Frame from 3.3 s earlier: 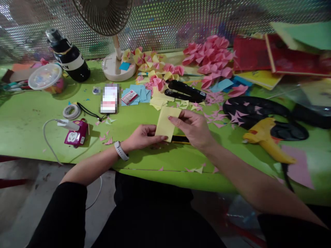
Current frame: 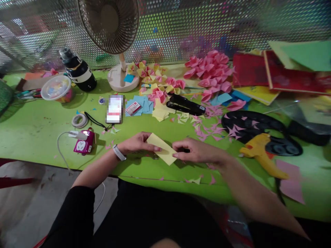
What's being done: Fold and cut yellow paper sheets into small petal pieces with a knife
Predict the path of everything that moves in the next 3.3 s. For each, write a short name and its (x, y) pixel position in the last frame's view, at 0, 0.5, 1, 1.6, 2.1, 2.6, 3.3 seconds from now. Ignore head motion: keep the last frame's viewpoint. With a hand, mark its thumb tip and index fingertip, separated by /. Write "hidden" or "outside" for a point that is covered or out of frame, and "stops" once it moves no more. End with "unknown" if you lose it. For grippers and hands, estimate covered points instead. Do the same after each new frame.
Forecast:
yellow paper strip: (162, 149) (147, 117) (146, 116) (147, 117) (148, 118) (149, 121) (149, 122)
yellow and black utility knife: (183, 150) (176, 148) (175, 140) (174, 143) (174, 142) (175, 142) (179, 139)
left hand: (160, 150)/(161, 146) (143, 117)/(141, 118) (140, 117)/(139, 117) (141, 118)/(140, 119) (143, 119)/(142, 119) (147, 122)/(146, 122) (150, 125)/(149, 124)
right hand: (171, 157)/(179, 159) (175, 153)/(177, 150) (175, 148)/(170, 143) (166, 146)/(163, 138) (166, 145)/(163, 139) (165, 143)/(165, 136) (168, 138)/(166, 134)

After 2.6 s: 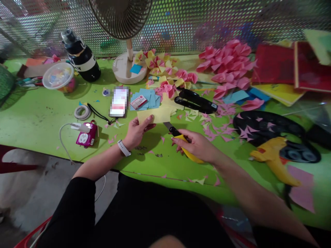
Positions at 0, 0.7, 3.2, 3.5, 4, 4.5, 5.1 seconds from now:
yellow paper strip: (154, 116) (156, 116) hidden (171, 124) (151, 123) (159, 125) (159, 125)
yellow and black utility knife: (181, 139) (186, 137) (181, 148) stops
black stapler: (196, 101) (196, 101) (221, 101) (223, 104) (227, 111) stops
right hand: (171, 140)/(169, 132) (174, 135)/(171, 131) (223, 101)/(227, 92) (216, 109)/(219, 95) (196, 109)/(188, 103) (166, 114)/(162, 109) (169, 111)/(166, 113)

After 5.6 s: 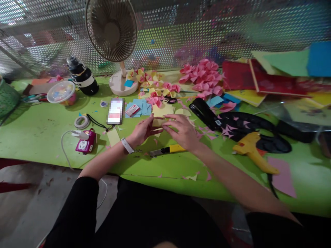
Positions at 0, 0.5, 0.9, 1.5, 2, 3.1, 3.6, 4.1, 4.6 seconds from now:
small yellow paper square: (159, 120) (162, 123) (163, 124) (164, 126) (163, 125) (166, 120) (163, 124) stops
left hand: (155, 113)/(161, 120) (163, 127)/(164, 120) (163, 126)/(164, 119) (163, 128)/(163, 117) (162, 126)/(160, 112) (158, 123)/(152, 108) (159, 121)/(158, 124) (161, 128)/(158, 129) (163, 129)/(160, 130)
right hand: (163, 127)/(160, 127) (165, 126)/(167, 127) (166, 126)/(168, 126) (166, 125)/(170, 125) (163, 127)/(165, 131) (169, 122)/(172, 128) (164, 131)/(164, 133) (168, 133)/(163, 133) (167, 128)/(167, 130)

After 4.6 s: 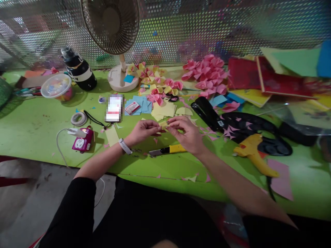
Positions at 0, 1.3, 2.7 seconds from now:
small yellow paper square: (164, 125) (164, 129) (165, 138)
left hand: (163, 130)/(160, 130) (165, 132)/(164, 135) (166, 143)/(163, 145)
right hand: (167, 129)/(167, 130) (164, 130)/(167, 132) (164, 136)/(174, 144)

